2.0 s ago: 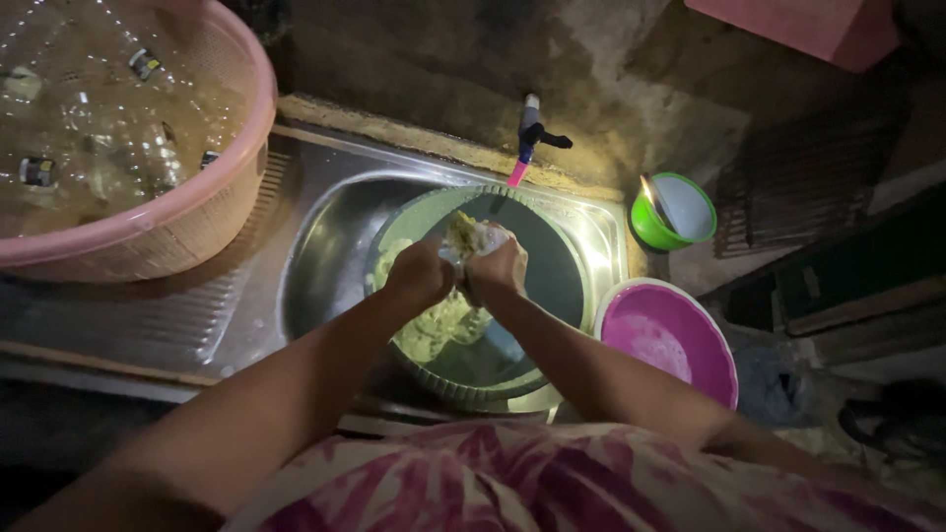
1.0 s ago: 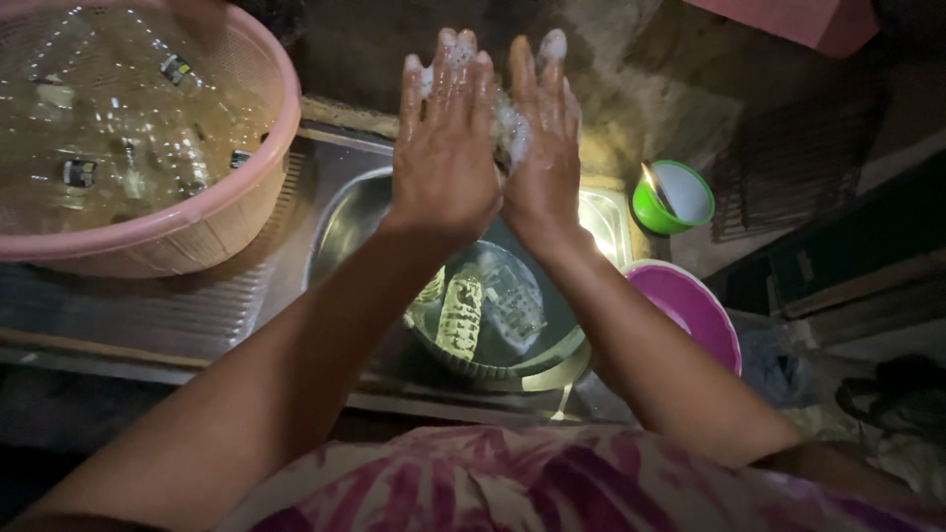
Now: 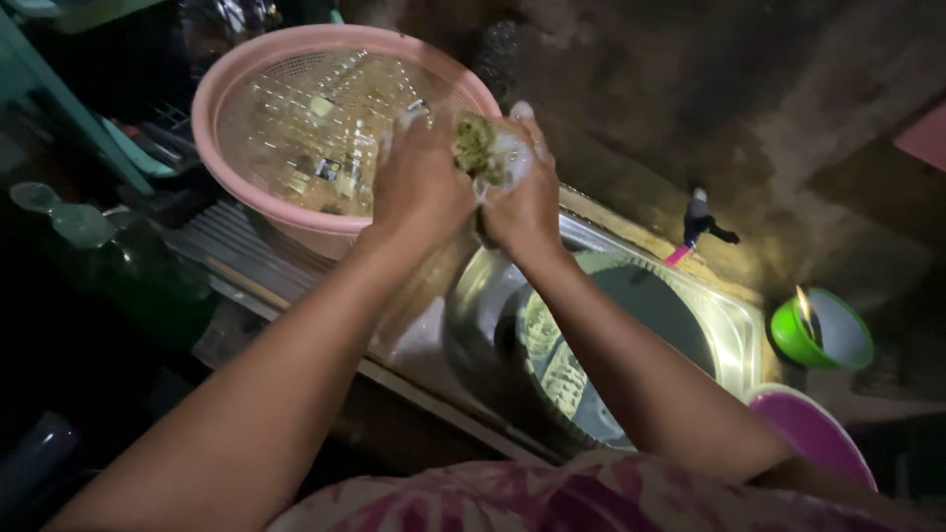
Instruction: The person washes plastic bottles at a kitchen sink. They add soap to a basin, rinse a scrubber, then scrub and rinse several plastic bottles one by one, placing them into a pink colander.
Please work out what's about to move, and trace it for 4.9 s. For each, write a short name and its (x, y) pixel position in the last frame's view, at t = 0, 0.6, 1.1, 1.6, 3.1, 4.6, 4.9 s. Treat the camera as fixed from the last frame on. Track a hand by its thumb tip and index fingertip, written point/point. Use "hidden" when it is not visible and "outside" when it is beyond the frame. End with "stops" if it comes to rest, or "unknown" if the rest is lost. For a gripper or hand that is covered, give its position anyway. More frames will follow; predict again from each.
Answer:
soapy green scrubber: (485, 151) (431, 148) (443, 137) (497, 108) (750, 203) (659, 143) (657, 135)
clear ribbed plastic bottle: hidden hidden (389, 188) (484, 195) (676, 230) (617, 280) (615, 283)
left hand: (468, 184)/(444, 119) (403, 192)/(372, 162) (415, 150)/(350, 138) (476, 129)/(477, 129) (710, 195)/(650, 167) (664, 259)/(643, 255) (677, 249)/(659, 244)
right hand: (473, 171)/(494, 124) (441, 126)/(424, 126) (462, 108)/(437, 111) (492, 129)/(503, 92) (738, 195)/(730, 178) (623, 166)/(614, 164) (620, 166)/(606, 161)

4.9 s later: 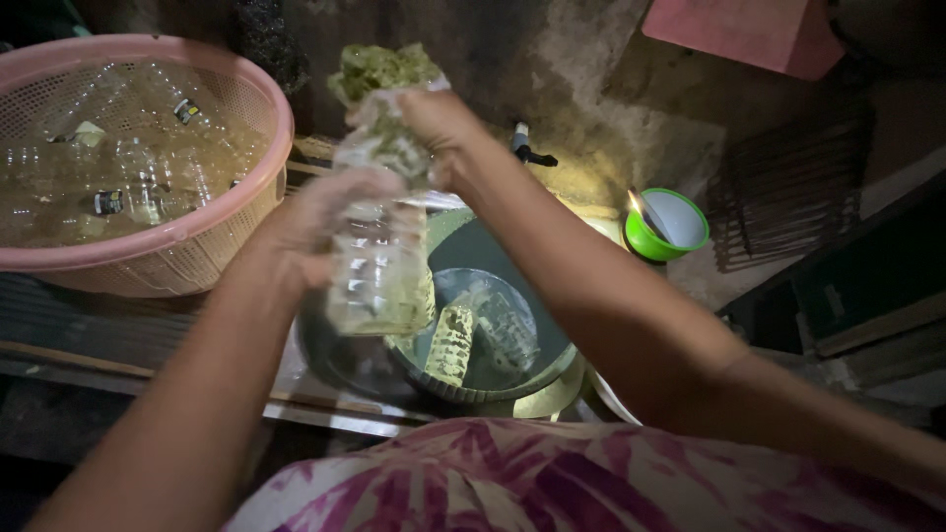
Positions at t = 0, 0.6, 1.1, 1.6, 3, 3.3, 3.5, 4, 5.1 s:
soapy green scrubber: (384, 81) (377, 97) (376, 92) (368, 105) (328, 140) (252, 192) (293, 181) (335, 160) (331, 66)
clear ribbed plastic bottle: (380, 236) (360, 246) (346, 240) (347, 245) (339, 236) (291, 236) (315, 226) (317, 216) (334, 221)
left hand: (411, 183)/(418, 186) (385, 206)/(393, 196) (389, 219)/(348, 179) (391, 199)/(365, 185) (303, 146)/(334, 144) (271, 151)/(304, 149) (288, 147)/(324, 148) (275, 137)/(322, 138) (310, 162)/(358, 166)
right hand: (362, 122)/(351, 121) (342, 131)/(338, 131) (343, 123)/(343, 121) (351, 125)/(331, 119) (317, 141)/(311, 140) (266, 265)/(239, 191) (266, 231)/(267, 144) (326, 185)/(333, 141) (313, 94)/(309, 103)

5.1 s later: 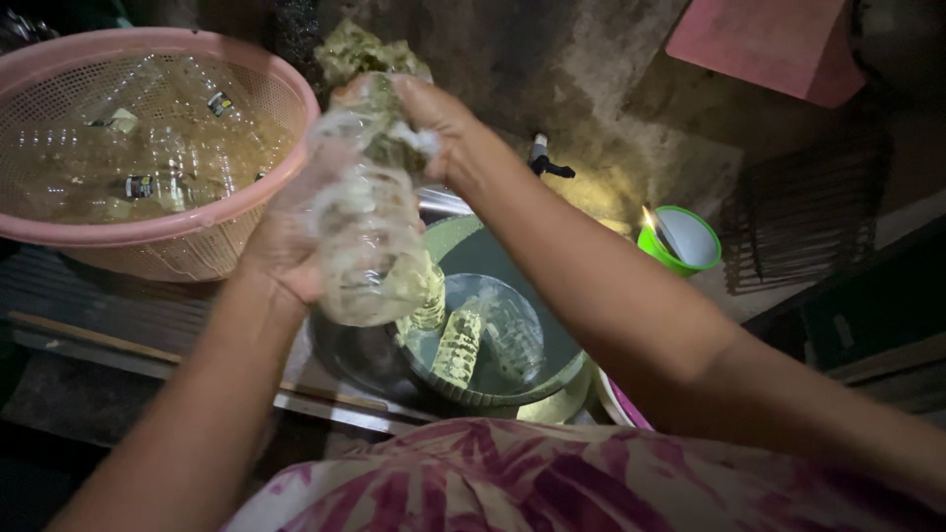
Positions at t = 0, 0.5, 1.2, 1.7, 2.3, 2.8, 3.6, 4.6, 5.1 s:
soapy green scrubber: (372, 66) (367, 60) (347, 70) (343, 52) (290, 95) (254, 200) (334, 157) (437, 303) (360, 208)
clear ribbed plastic bottle: (367, 214) (358, 218) (341, 233) (322, 217) (328, 225) (290, 245) (341, 232) (459, 356) (452, 363)
left hand: (351, 155)/(392, 164) (382, 179)/(390, 187) (315, 157)/(376, 168) (272, 97)/(350, 123) (262, 109)/(312, 114) (259, 138)/(300, 143) (282, 162)/(339, 163) (418, 307)/(422, 320) (324, 217)/(334, 223)
right hand: (352, 92)/(348, 100) (347, 95)/(335, 101) (319, 98)/(314, 100) (313, 58)/(298, 65) (278, 109)/(272, 71) (238, 249)/(225, 171) (306, 186)/(320, 157) (436, 313)/(434, 303) (350, 204)/(336, 209)

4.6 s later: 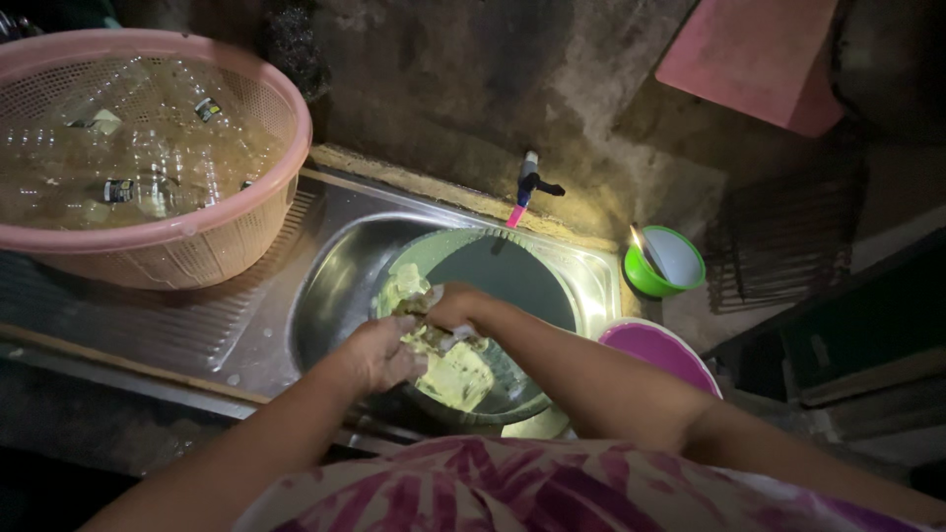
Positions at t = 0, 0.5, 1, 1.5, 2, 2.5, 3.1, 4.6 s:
soapy green scrubber: (429, 318) (354, 222) (247, 180) (171, 170) (164, 173) (163, 163) (75, 72) (409, 193)
clear plastic bottle with black label: (114, 191) (114, 191) (114, 191) (114, 191) (114, 191) (94, 216) (91, 170) (396, 271)
left hand: (409, 321)/(411, 333) (317, 230)/(327, 236) (96, 168)/(90, 162) (73, 161)/(50, 141) (60, 173)/(80, 124) (107, 211)/(103, 161) (66, 107)/(36, 75) (348, 180)/(397, 192)
right hand: (427, 328)/(425, 317) (344, 218)/(330, 223) (226, 150)/(209, 160) (162, 146)/(144, 153) (171, 159)/(147, 169) (168, 135)/(159, 144) (70, 106)/(65, 29) (400, 172)/(397, 171)

